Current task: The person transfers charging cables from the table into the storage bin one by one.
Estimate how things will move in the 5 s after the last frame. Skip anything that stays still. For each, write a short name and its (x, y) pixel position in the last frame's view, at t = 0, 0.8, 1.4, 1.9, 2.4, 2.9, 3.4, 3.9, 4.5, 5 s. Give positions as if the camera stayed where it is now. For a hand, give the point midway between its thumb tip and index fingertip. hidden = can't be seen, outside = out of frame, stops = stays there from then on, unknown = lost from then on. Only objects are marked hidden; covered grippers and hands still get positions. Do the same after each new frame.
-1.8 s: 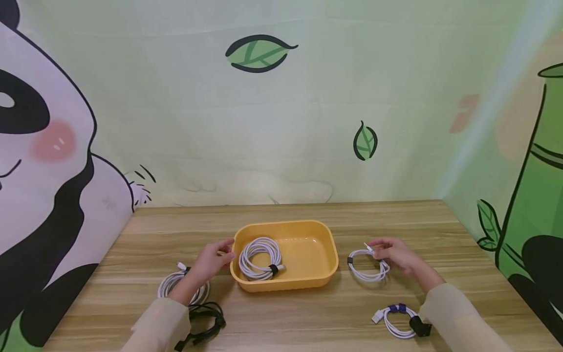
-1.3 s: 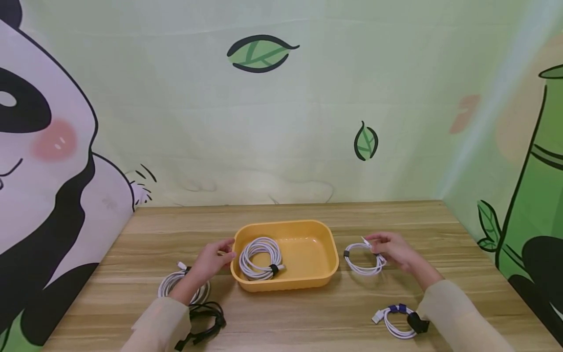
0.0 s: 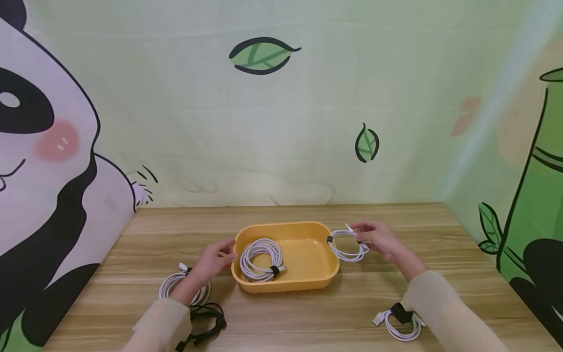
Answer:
small coiled white cable with black ties: (347, 245) (327, 242) (315, 243) (307, 249) (302, 252) (300, 256) (298, 262) (301, 266) stops
right hand: (344, 228) (326, 225) (315, 226) (307, 230) (302, 234) (298, 236) (295, 242) (296, 245) (297, 250) (298, 251)

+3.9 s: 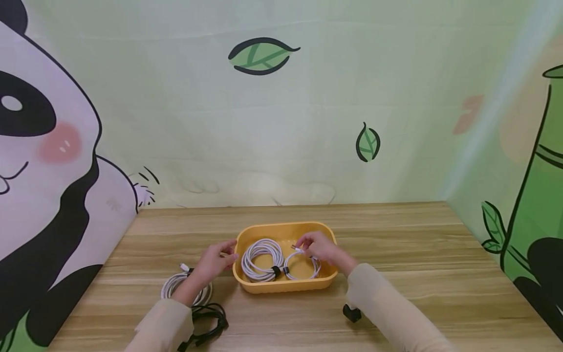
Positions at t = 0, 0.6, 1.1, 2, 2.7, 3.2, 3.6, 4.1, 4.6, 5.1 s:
right hand: (297, 246) (298, 250) (300, 251) (301, 248) (304, 244) (308, 237) (318, 238) (332, 245) (344, 257) (354, 267)

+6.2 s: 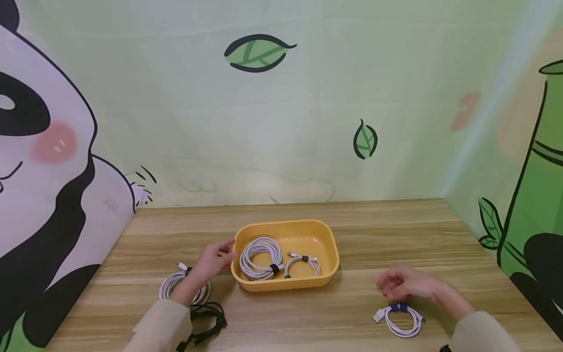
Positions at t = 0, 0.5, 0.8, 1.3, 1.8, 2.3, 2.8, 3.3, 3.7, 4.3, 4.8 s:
coiled white cable with blue tie: (403, 321) (403, 321) (403, 321) (403, 321) (403, 321) (403, 321) (401, 320) (400, 317) (399, 315) (398, 312) (396, 307)
right hand: (372, 282) (378, 287) (379, 289) (379, 291) (381, 293) (381, 293) (381, 292) (381, 292) (381, 291) (381, 288) (379, 284)

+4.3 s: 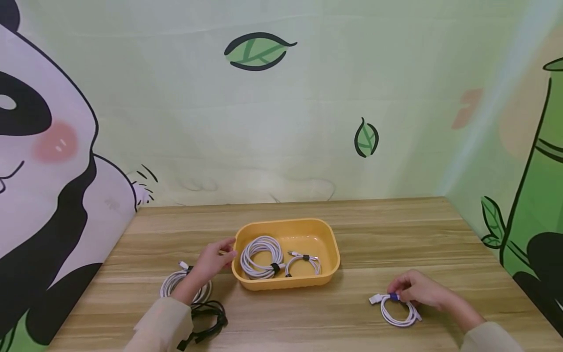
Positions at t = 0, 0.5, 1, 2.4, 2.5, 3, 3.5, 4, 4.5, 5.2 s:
coiled white cable with blue tie: (398, 311) (397, 306) (396, 300) (387, 275) (386, 273) (381, 264) (372, 257) (363, 253) (355, 250) (343, 247)
right hand: (382, 287) (380, 283) (379, 278) (373, 254) (372, 253) (368, 246) (362, 239) (355, 235) (347, 233) (336, 230)

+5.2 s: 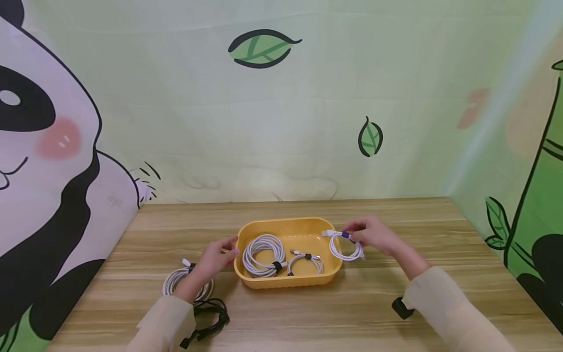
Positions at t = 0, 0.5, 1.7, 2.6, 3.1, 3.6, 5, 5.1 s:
coiled white cable with blue tie: (346, 246) (334, 244) (313, 238) (304, 238) (302, 241) (301, 241) (297, 243) (297, 243)
right hand: (338, 230) (329, 227) (311, 224) (303, 225) (302, 227) (301, 227) (297, 230) (296, 231)

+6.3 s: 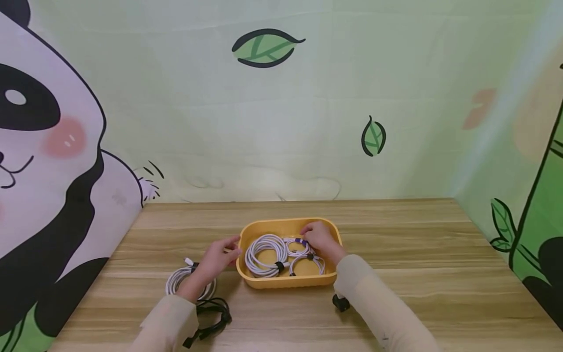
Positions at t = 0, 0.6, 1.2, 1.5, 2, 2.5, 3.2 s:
right hand: (299, 231) (299, 227) (309, 222) (316, 221) (326, 223) (329, 226) (329, 229)

